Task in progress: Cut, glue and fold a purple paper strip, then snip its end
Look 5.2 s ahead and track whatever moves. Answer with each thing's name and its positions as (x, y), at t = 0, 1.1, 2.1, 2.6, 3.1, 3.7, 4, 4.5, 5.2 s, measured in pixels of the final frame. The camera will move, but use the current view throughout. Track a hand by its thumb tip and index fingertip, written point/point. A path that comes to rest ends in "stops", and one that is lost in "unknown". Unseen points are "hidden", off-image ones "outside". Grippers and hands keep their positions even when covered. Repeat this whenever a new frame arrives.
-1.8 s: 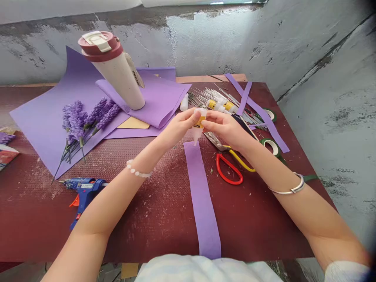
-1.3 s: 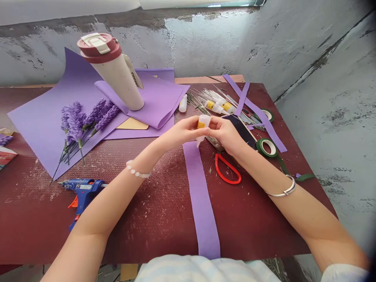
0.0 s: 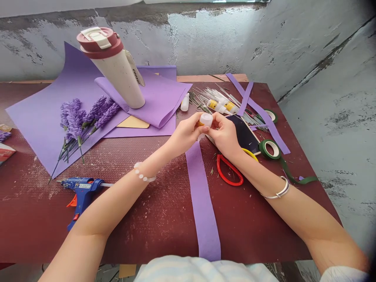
small glue bottle with yellow label: (205, 122) (210, 127) (215, 134) (218, 138) (220, 141) (221, 157) (225, 181) (226, 187) (210, 225)
left hand: (207, 128)/(209, 121) (209, 132)/(212, 129) (218, 138)/(219, 137) (223, 142)/(224, 141) (226, 145)/(226, 143) (194, 159)/(193, 154) (204, 206)/(198, 177) (205, 209)/(196, 179) (204, 207)/(217, 219)
right hand: (197, 123)/(209, 128) (200, 131)/(213, 133) (204, 138)/(218, 140) (205, 143)/(222, 146) (207, 147)/(222, 148) (213, 161)/(212, 148) (216, 188)/(217, 171) (217, 193)/(219, 182) (208, 224)/(199, 226)

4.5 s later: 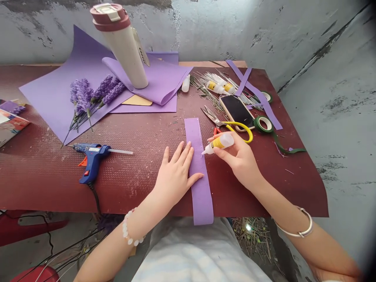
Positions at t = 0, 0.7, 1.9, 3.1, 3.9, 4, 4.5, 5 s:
small glue bottle with yellow label: (220, 143) (204, 169) (189, 158) (189, 159) (179, 155) (174, 153) (188, 163) (189, 167)
left hand: (202, 172)/(194, 148) (199, 151)/(210, 167) (192, 151)/(191, 159) (191, 152)/(194, 156) (176, 134)/(189, 151) (173, 133)/(187, 150) (191, 150)/(191, 160) (195, 156)/(190, 166)
right hand: (211, 147)/(214, 142) (203, 170)/(195, 170) (211, 137)/(207, 134) (208, 140)/(203, 140) (213, 143)/(207, 137) (214, 147)/(206, 139) (215, 155)/(207, 148) (205, 152)/(200, 142)

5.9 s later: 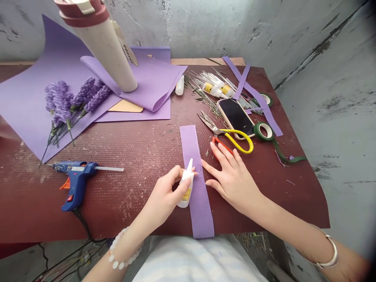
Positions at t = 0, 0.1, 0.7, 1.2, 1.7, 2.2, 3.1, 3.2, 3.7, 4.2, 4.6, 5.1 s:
small glue bottle with yellow label: (186, 187) (187, 188) (186, 187) (185, 182) (210, 163) (227, 102) (211, 110) (211, 111) (210, 111) (210, 112) (215, 117) (213, 120)
left hand: (192, 175)/(188, 184) (192, 175)/(187, 185) (192, 175)/(187, 184) (189, 170)/(184, 180) (214, 146)/(200, 161) (183, 136)/(189, 137) (188, 135)/(187, 129) stops
right hand: (204, 178)/(200, 161) (203, 174)/(200, 158) (205, 168)/(200, 154) (254, 194)/(244, 189) (216, 151)/(200, 143) (212, 114)/(216, 113) (200, 117)/(205, 115) (200, 117)/(206, 116) (199, 118)/(206, 118) (199, 120)/(204, 117) (203, 124)/(208, 122) (201, 128)/(206, 126)

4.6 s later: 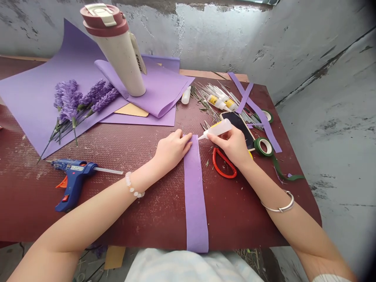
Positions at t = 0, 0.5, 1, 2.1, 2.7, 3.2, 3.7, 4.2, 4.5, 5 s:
small glue bottle with yellow label: (218, 129) (216, 132) (219, 130) (213, 133) (212, 134) (212, 130) (210, 139) (213, 132) (212, 138) (210, 142)
right hand: (205, 135)/(210, 132) (203, 138)/(208, 137) (208, 135)/(210, 131) (206, 137)/(210, 133) (205, 138)/(209, 135) (206, 136)/(210, 132) (205, 144)/(210, 142) (205, 137)/(211, 134) (204, 142)/(212, 141) (201, 145)/(211, 145)

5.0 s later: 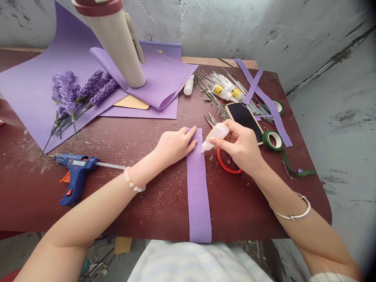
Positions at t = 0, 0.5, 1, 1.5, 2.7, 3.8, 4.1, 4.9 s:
small glue bottle with yellow label: (216, 136) (216, 133) (214, 138) (215, 140) (224, 117) (216, 136) (217, 136) (216, 139)
left hand: (195, 141)/(194, 127) (195, 141)/(194, 127) (195, 141)/(194, 127) (194, 140)/(193, 128) (196, 125)/(196, 120) (196, 137)/(197, 123) unknown
right hand: (205, 138)/(216, 138) (206, 137)/(217, 136) (205, 140)/(216, 141) (203, 143)/(217, 143) (218, 118)/(225, 120) (207, 134)/(224, 139) (208, 134)/(224, 139) (208, 139)/(222, 142)

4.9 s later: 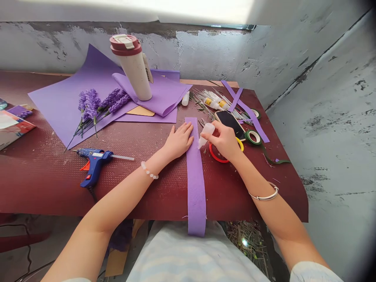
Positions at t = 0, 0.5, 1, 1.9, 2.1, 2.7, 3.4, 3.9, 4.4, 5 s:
small glue bottle with yellow label: (206, 133) (208, 129) (208, 132) (211, 137) (211, 136) (210, 139) (211, 140) (209, 151) (212, 144) (211, 149)
right hand: (200, 133)/(211, 135) (202, 131)/(211, 132) (202, 133)/(212, 134) (203, 135)/(216, 139) (204, 135)/(216, 139) (203, 138)/(215, 142) (204, 140)/(216, 142) (203, 147)/(216, 152) (204, 142)/(218, 146) (203, 147)/(217, 150)

